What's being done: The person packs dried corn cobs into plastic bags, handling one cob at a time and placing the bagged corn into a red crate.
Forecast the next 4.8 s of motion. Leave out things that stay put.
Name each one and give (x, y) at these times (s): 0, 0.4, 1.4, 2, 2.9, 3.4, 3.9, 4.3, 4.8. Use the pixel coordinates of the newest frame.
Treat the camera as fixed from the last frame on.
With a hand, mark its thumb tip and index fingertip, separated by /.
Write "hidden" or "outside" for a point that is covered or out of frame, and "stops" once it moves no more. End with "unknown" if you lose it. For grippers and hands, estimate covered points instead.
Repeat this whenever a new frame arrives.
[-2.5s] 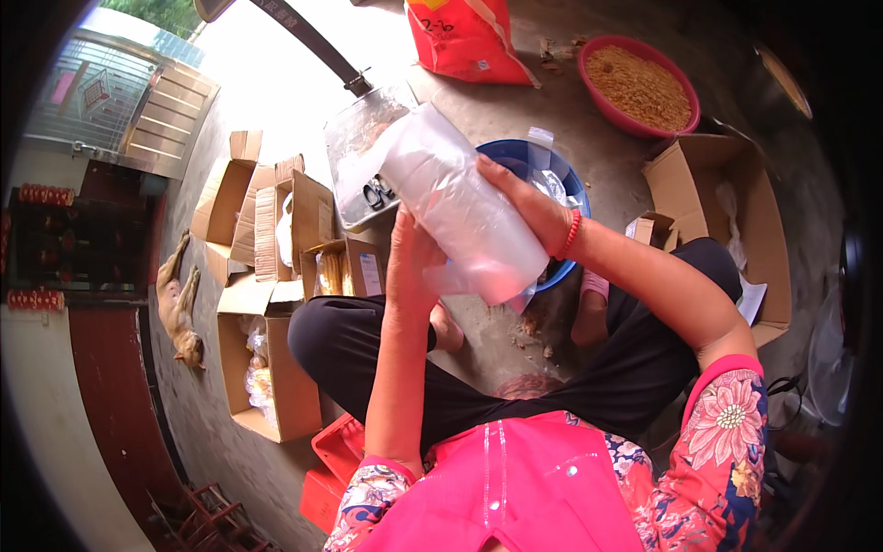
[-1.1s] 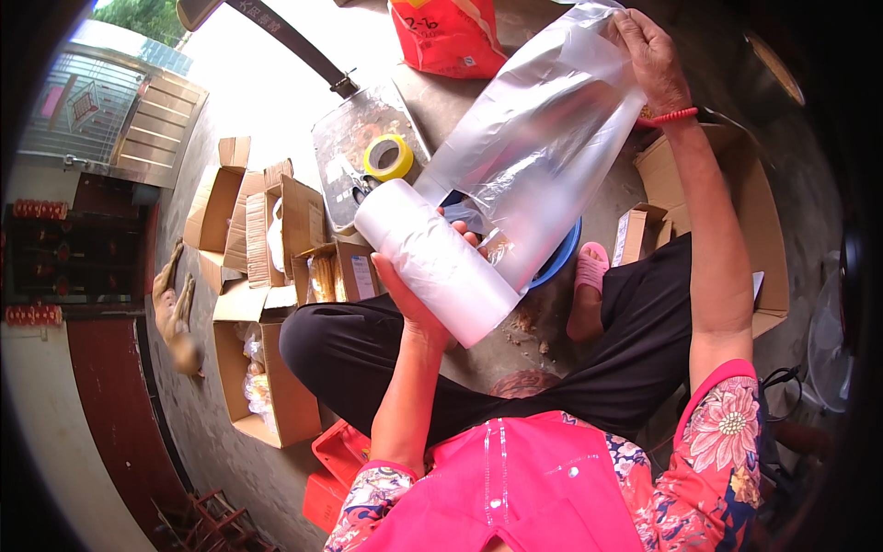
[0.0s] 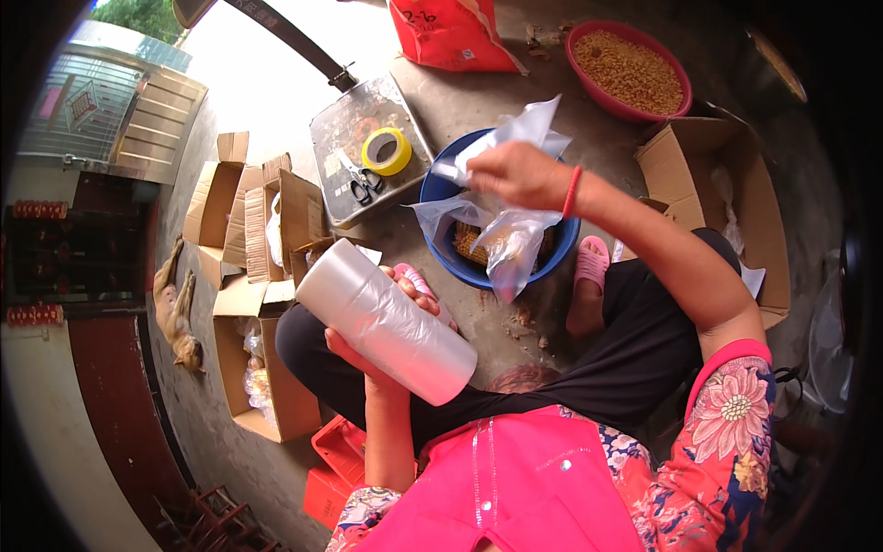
roll of clear plastic bags: (386, 322) (416, 327) (438, 254) (429, 256) (462, 283) (480, 313) (360, 338) (389, 324) (413, 295)
clear plastic bag: (508, 186) (449, 213) stops
clear plastic bag: hidden hidden hidden (419, 176) (521, 167) (544, 176) (578, 118) (518, 190) (522, 182)
left hand: (318, 337)/(391, 274) (339, 324)/(434, 275) (391, 280)/(438, 227) (377, 280)/(420, 230) (384, 286)/(451, 235) (385, 322)/(479, 247) (288, 349)/(352, 278) (313, 326)/(383, 268) (342, 289)/(393, 252)
right hand: (475, 184)/(483, 181) (443, 227)/(433, 218) (435, 212)/(427, 212) (444, 162)/(447, 177) (539, 46)/(562, 48) (567, 78)/(576, 78) (570, 44)/(591, 56) (518, 253)/(513, 229) (424, 246)/(425, 270)

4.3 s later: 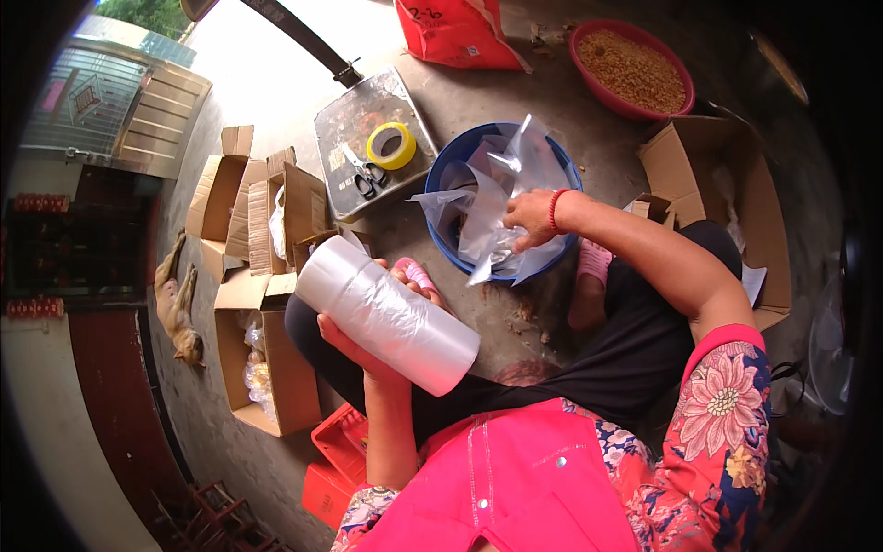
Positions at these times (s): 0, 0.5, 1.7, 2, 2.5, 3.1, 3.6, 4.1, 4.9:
roll of clear plastic bags: (388, 316) (411, 288) (441, 276) (448, 279) (440, 278) (433, 281) (430, 290) (421, 298) (441, 318)
clear plastic bag: hidden hidden hidden hidden (481, 206) (534, 172) (530, 204) (480, 227) (474, 132)
left hand: (313, 318)/(382, 261) (342, 283)/(391, 247) (395, 270)/(428, 243) (403, 272)/(435, 248) (378, 283)/(439, 242) (375, 286)/(439, 246) (376, 290)/(441, 251) (367, 299)/(433, 249) (411, 330)/(458, 287)
right hand: (514, 249)/(509, 225) (422, 240)/(423, 265) (419, 237)/(425, 215) (437, 203)/(439, 203) (464, 83)/(458, 95) (622, 2)/(619, 3) (537, 63)/(535, 33) (505, 208)/(501, 206) (464, 161)/(463, 140)

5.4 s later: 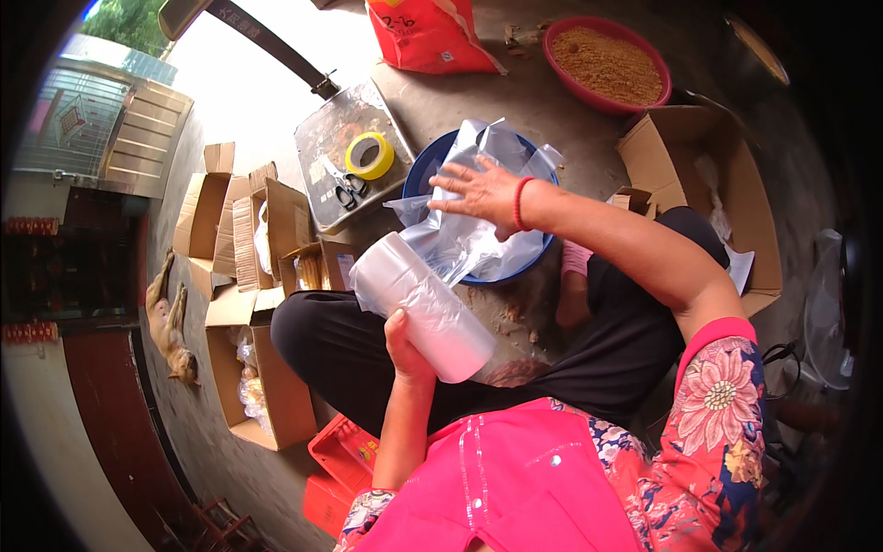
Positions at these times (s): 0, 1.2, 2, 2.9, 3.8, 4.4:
roll of clear plastic bags: (424, 306) hidden (450, 196) (706, 198) hidden hidden
clear plastic bag: (472, 172) (445, 176) (548, 151) (548, 151) (548, 151) (421, 210)
right hand: (506, 234)/(432, 205) (492, 165)/(486, 164) (457, 256)/(454, 144) (708, 180)/(713, 199) (666, 116)/(663, 110) (524, 223)/(472, 180)

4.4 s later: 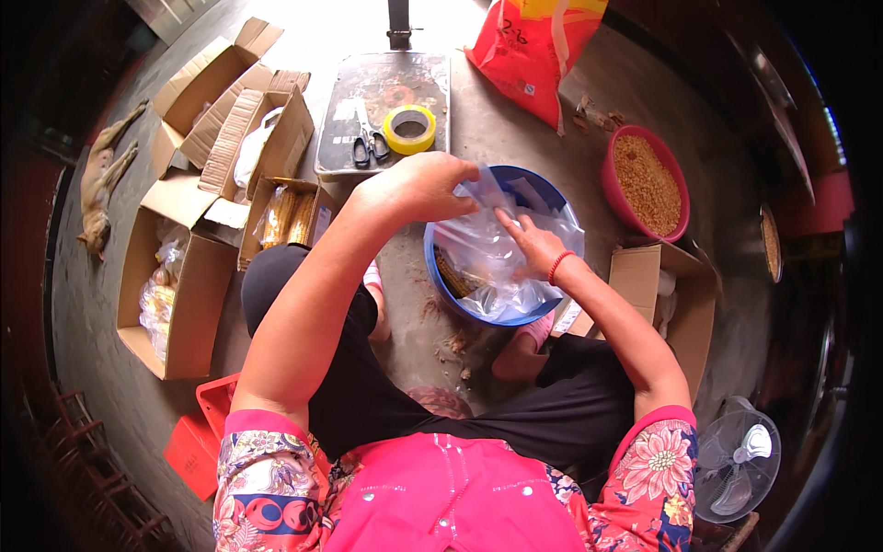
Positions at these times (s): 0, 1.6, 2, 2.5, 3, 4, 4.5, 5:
clear plastic bag: (513, 293) (512, 281) (528, 255) (680, 287) (661, 324) hidden hidden hidden
clear plastic bag: (486, 232) (506, 193) (437, 172) (452, 192) (549, 218) (539, 197) (557, 195) (543, 225)
left hand: (471, 207)/(472, 178) (465, 124)/(458, 120) (426, 81)/(422, 81) (450, 92)/(439, 93) (484, 112)/(502, 103) (486, 188)/(485, 181) (446, 114)/(424, 87) (534, 219)/(528, 215)
right hand: (520, 277)/(499, 214) (546, 295)/(529, 273) (543, 271)/(532, 269) (708, 323)/(708, 323) (677, 298)/(679, 283) (616, 184)/(599, 192) (609, 180)/(617, 207) (554, 190)/(546, 197)

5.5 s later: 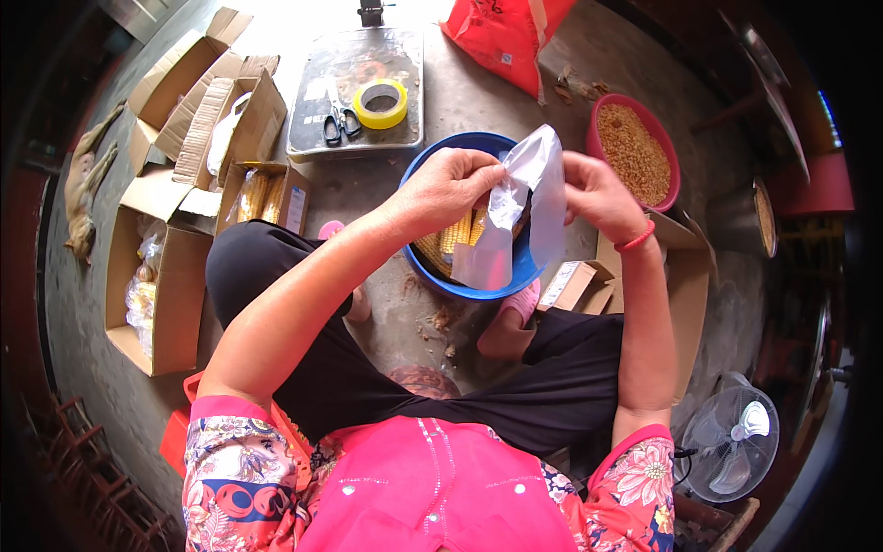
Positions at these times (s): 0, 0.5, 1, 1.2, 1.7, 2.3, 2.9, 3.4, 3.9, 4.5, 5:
clear plastic bag: (521, 196) (506, 190) (520, 178) (514, 187) (504, 194) (506, 197) (513, 176) (513, 230) (541, 195) (543, 217) (555, 223)
left hand: (506, 171)/(507, 188) (495, 190)/(486, 189) (513, 168)/(501, 177) (516, 186)/(509, 193) (516, 218)/(486, 207) (508, 179)/(494, 176) (490, 113)/(487, 114) (535, 186)/(526, 177) (467, 171)/(475, 160) (478, 175)/(498, 147) (537, 222)/(541, 156)
right hand: (547, 187)/(543, 185) (508, 211)/(503, 193) (537, 161)/(539, 167) (524, 174)/(531, 179) (511, 193)/(510, 189) (524, 191)/(526, 157) (538, 214)/(539, 203) (532, 189)/(523, 171) (608, 181)/(602, 179) (597, 176)/(580, 152) (583, 173)/(579, 165)

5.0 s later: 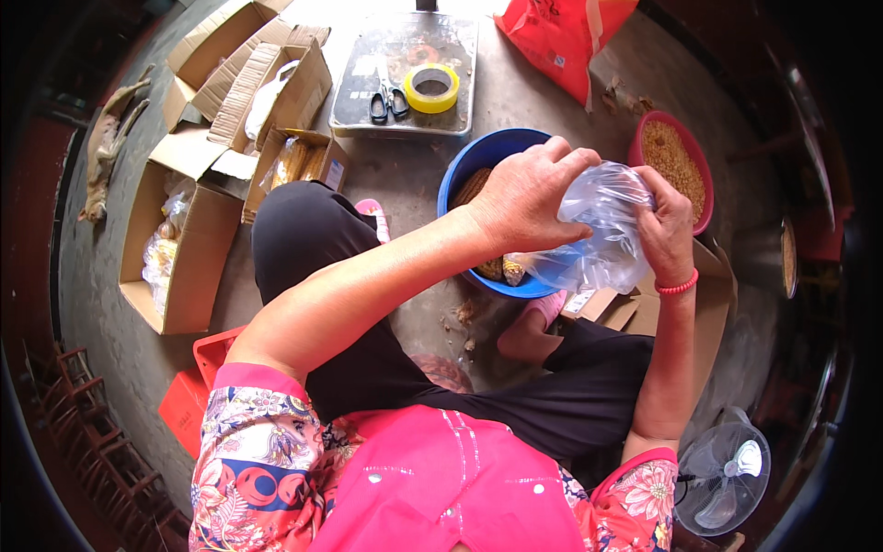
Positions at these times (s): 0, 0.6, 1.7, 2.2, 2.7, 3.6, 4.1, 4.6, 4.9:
clear plastic bag: (600, 232) (591, 191) (593, 193) (595, 182) (606, 193) (589, 166) (590, 180) (568, 209) (526, 146)
dried yellow corn cob: (516, 262) (516, 262) (516, 262) (516, 262) (516, 262) (518, 249) (525, 263) (549, 305) (546, 262)
left hand: (584, 229)/(596, 164) (558, 127)/(580, 123) (553, 159)/(550, 152) (532, 137)/(525, 128) (573, 200)/(569, 182) (582, 140)/(572, 128) (564, 128)/(556, 112) (577, 181)/(577, 159) (589, 214)/(595, 193)
right hand: (633, 187)/(629, 178) (650, 220)/(650, 208) (662, 202)/(661, 192) (667, 215)/(657, 176) (671, 210)/(671, 199) (518, 228)/(551, 218) (553, 258)/(553, 216) (633, 313)/(616, 255) (610, 242)/(584, 220)

